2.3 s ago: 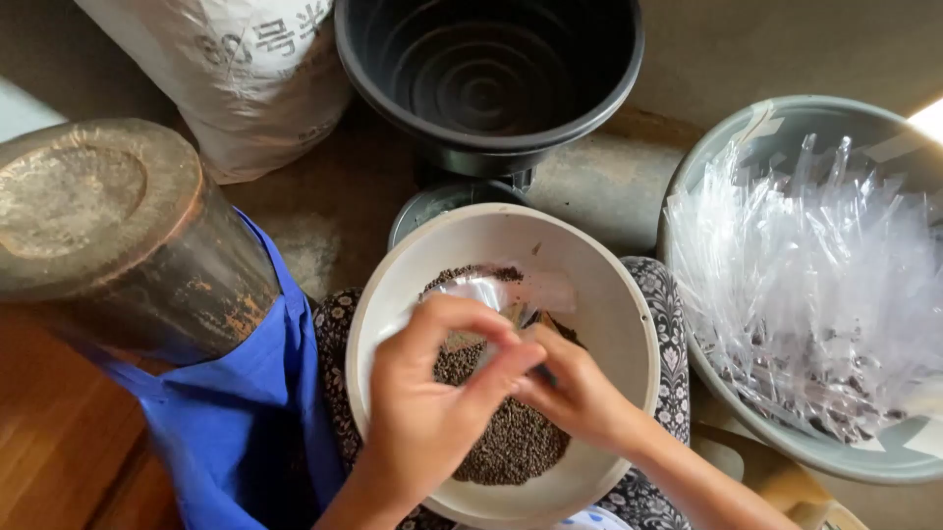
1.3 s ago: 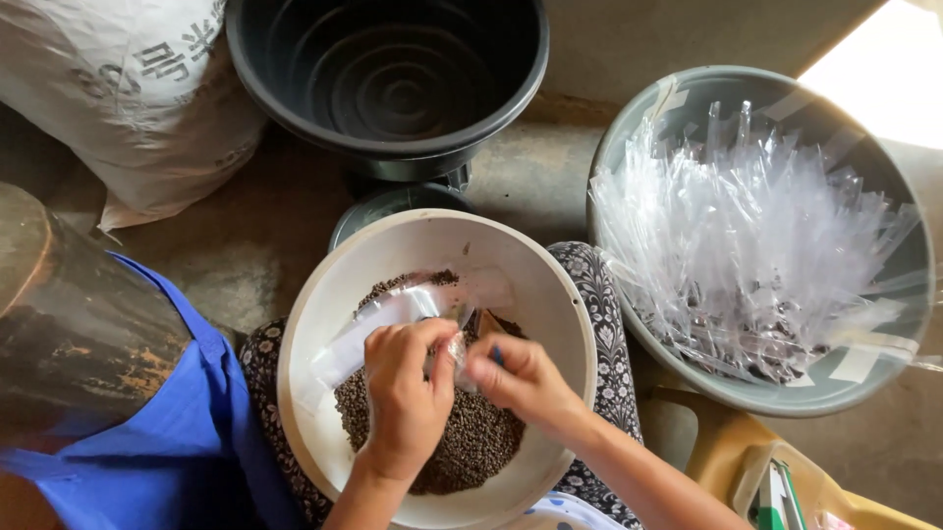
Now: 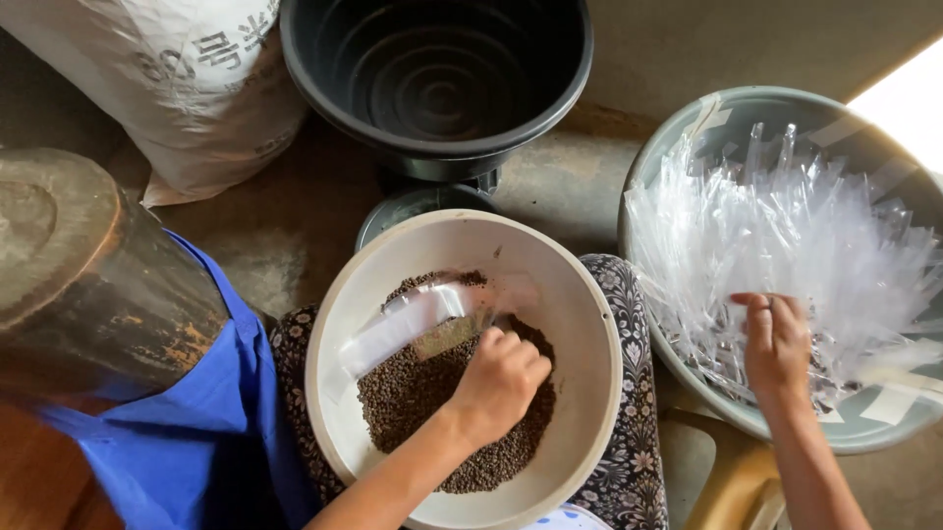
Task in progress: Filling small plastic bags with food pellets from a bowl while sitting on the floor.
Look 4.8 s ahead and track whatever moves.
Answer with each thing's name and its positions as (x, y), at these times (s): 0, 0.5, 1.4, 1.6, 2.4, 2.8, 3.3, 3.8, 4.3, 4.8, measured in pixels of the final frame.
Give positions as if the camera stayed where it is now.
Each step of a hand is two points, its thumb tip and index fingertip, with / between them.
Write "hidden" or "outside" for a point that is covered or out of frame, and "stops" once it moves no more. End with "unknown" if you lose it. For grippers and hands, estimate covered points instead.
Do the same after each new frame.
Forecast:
small blue plastic spoon: hidden (525, 319) (485, 393) (523, 363) (541, 320) (561, 363) (546, 357) hidden hidden hidden
stack of empty clear plastic bags: (420, 321) (420, 321) (420, 321) (420, 321) (420, 321) (420, 321) (420, 321) (448, 282) (489, 342) (483, 367)
small clear plastic bag: hidden (469, 376) (466, 377) (491, 369) (516, 358) (513, 357) (502, 366) (665, 298) hidden hidden
left hand: (534, 368)/(538, 372) (477, 421)/(435, 401) (485, 346)/(446, 323) (546, 380)/(521, 321) (504, 362)/(510, 366) (495, 350)/(486, 348) (500, 332)/(501, 334) (434, 299)/(407, 282) (481, 422)/(494, 372) (456, 428)/(475, 387)
right hand: (757, 300)/(733, 301) (513, 339)/(510, 345) (476, 412)/(473, 404) (502, 382)/(491, 368) (515, 328)/(528, 328) (547, 357)/(529, 368) (511, 350)/(500, 355) (681, 317)/(685, 312) (641, 300)/(641, 286) (651, 294)/(648, 274)

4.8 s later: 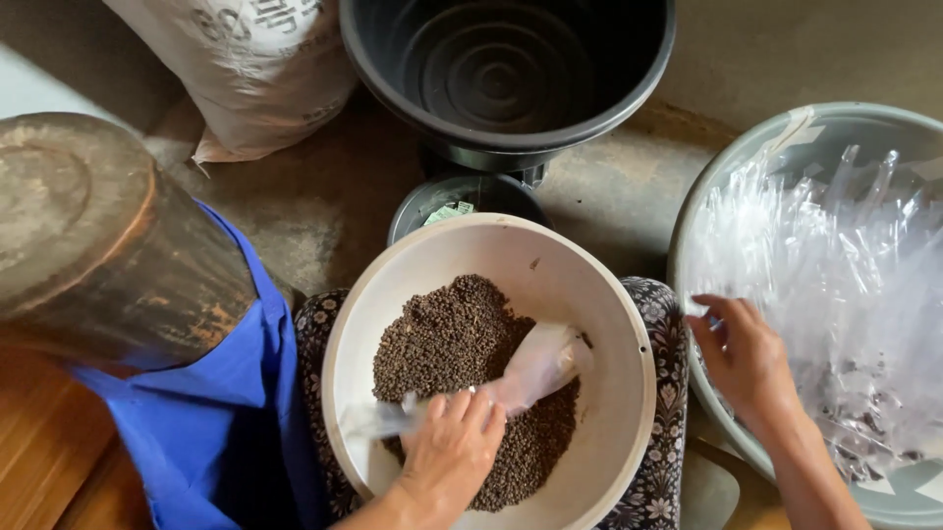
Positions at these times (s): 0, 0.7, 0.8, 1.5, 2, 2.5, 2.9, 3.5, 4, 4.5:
small blue plastic spoon: hidden (524, 439) (530, 435) (581, 402) (643, 383) (643, 393) (623, 400) (586, 414) (539, 435) (563, 471)
stack of empty clear plastic bags: (508, 386) (476, 375) (458, 371) (463, 350) (469, 374) (481, 385) stops
small clear plastic bag: hidden hidden hidden hidden hidden hidden (484, 472) (460, 486) (504, 413) (499, 394)
left hand: (470, 437)/(494, 398) (460, 371)/(478, 355) (496, 360)/(518, 324) (512, 327)/(529, 283) (512, 329)/(527, 321) (539, 335)/(546, 326) (549, 500)/(540, 488) (550, 498)/(532, 479) (554, 448)/(524, 424) (477, 350)/(487, 328)
right hand: (696, 325)/(695, 302) (532, 441)/(533, 414) (530, 446)/(531, 416) (577, 397)/(562, 355) (644, 396)/(615, 381) (655, 392)/(636, 384) (523, 394)/(514, 395) (588, 377)/(575, 411) (507, 447)/(509, 427) (557, 465)/(517, 451)

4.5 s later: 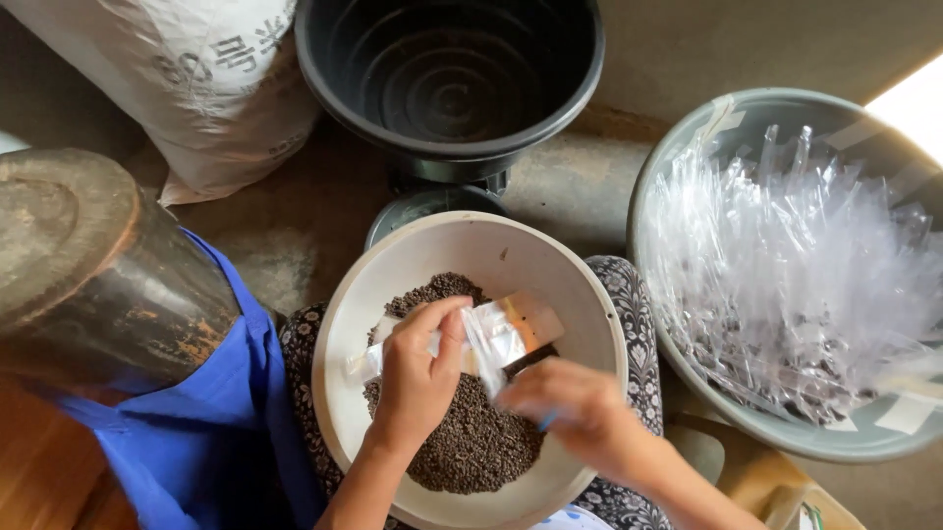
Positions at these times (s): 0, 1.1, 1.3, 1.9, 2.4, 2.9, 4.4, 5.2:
small blue plastic spoon: (548, 420) (597, 381) (604, 376) (621, 344) (514, 372) (562, 352) (560, 349) (693, 333)
small clear plastic bag: (483, 358) (492, 338) (516, 299) hidden hidden hidden hidden hidden
small clear plastic bag: hidden hidden hidden hidden (404, 415) (513, 426) (520, 366) (613, 236)
left hand: (460, 320)/(468, 301) (456, 312)/(470, 307) (455, 241)/(463, 238) (529, 314)/(524, 310) (479, 435)/(396, 403) (542, 410)/(516, 369) (524, 398)/(515, 377) (504, 243)/(502, 238)
right hand: (543, 418)/(504, 405) (515, 377)/(514, 383) (577, 372)/(570, 362) (641, 306)/(612, 307) (516, 391)/(515, 407) (584, 338)/(557, 352) (530, 362)/(526, 356) (668, 313)/(661, 312)

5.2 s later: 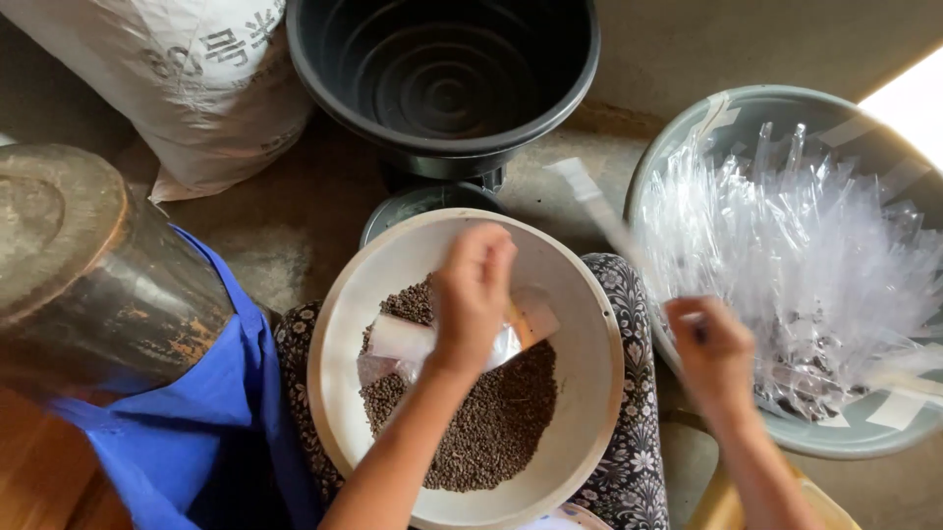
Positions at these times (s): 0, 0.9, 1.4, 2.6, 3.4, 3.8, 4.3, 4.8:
small blue plastic spoon: (698, 333) (515, 351) (555, 370) (687, 290) (547, 369) (587, 374) (734, 321) (647, 337)
small clear plastic bag: hidden (464, 435) (483, 430) (576, 320) (511, 351) (530, 373) (691, 240) hidden
left hand: (512, 241)/(510, 236) (494, 475)/(453, 446) (553, 436)/(524, 407) (526, 348)/(538, 383) (522, 346)/(514, 329) (551, 403)/(543, 379) (524, 264)/(527, 276) (540, 313)/(540, 313)
right hand: (673, 313)/(666, 312) (511, 371)/(515, 380) (552, 351)/(549, 376) (654, 297)/(656, 287) (519, 382)/(511, 381) (549, 372)/(546, 336) (707, 310)/(703, 311) (674, 306)/(644, 308)

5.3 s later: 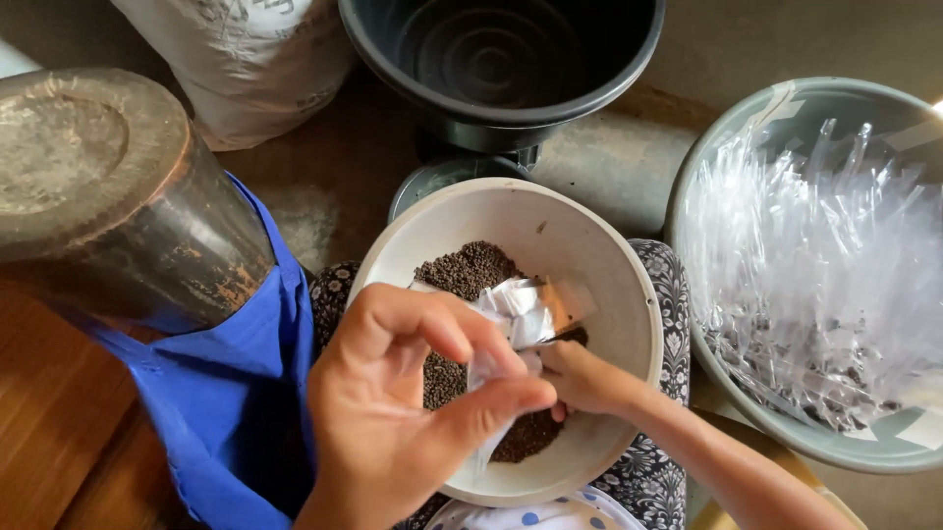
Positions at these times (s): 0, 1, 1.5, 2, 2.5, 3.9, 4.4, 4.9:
small blue plastic spoon: (654, 334) (601, 358) (548, 441) (571, 359) (599, 362) (575, 355) (541, 357) (612, 334)
small clear plastic bag: (491, 397) (554, 354) (512, 385) (532, 359) (553, 353) hidden hidden hidden
small clear plastic bag: hidden hidden hidden hidden hidden (538, 361) (495, 402) (514, 378)
left hand: (537, 406)/(451, 355) (613, 405)/(578, 304) (514, 328)/(516, 304) (528, 346)/(527, 325) (560, 356)/(550, 371) (557, 358)/(562, 344) (549, 427)/(464, 397) (564, 393)/(539, 356)
right hand: (534, 388)/(527, 393) (556, 367)/(560, 366) (551, 437)/(516, 430) (546, 363)/(537, 367) (564, 357)/(555, 335) (544, 375)/(525, 316) (529, 376)/(529, 387) (631, 328)/(597, 332)

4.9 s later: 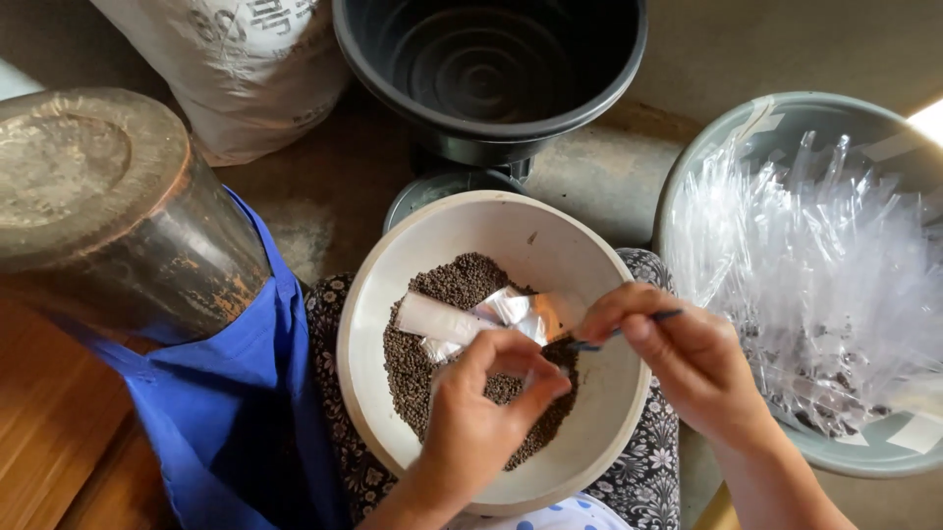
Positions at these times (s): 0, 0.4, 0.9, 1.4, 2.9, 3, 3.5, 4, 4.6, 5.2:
small blue plastic spoon: (611, 331) (584, 394) (554, 463) (558, 387) hidden hidden (551, 404) (557, 385) (563, 365) (552, 385)
small clear plastic bag: (516, 375) (528, 364) (504, 368) (517, 363) (680, 289) hidden hidden hidden hidden hidden
small clear plastic bag: hidden hidden hidden hidden hidden hidden (523, 343) (519, 372) (500, 423) (499, 369)
left hand: (565, 390)/(540, 354) (600, 420)/(562, 320) (512, 347)/(509, 321) (524, 362)/(520, 343) (551, 328)/(557, 323) (564, 328)/(565, 325) (565, 359)/(575, 341) (548, 360)/(557, 345) (539, 431)/(513, 419) (559, 366)/(533, 343)
right hand: (630, 325)/(597, 330) (539, 395)/(535, 389) (519, 463)/(511, 458) (522, 399)/(520, 396) (684, 334)/(690, 328) (690, 336)/(701, 313) (532, 360)/(536, 394) (535, 372)/(519, 355) (569, 328)/(555, 356) (519, 396)/(511, 361)

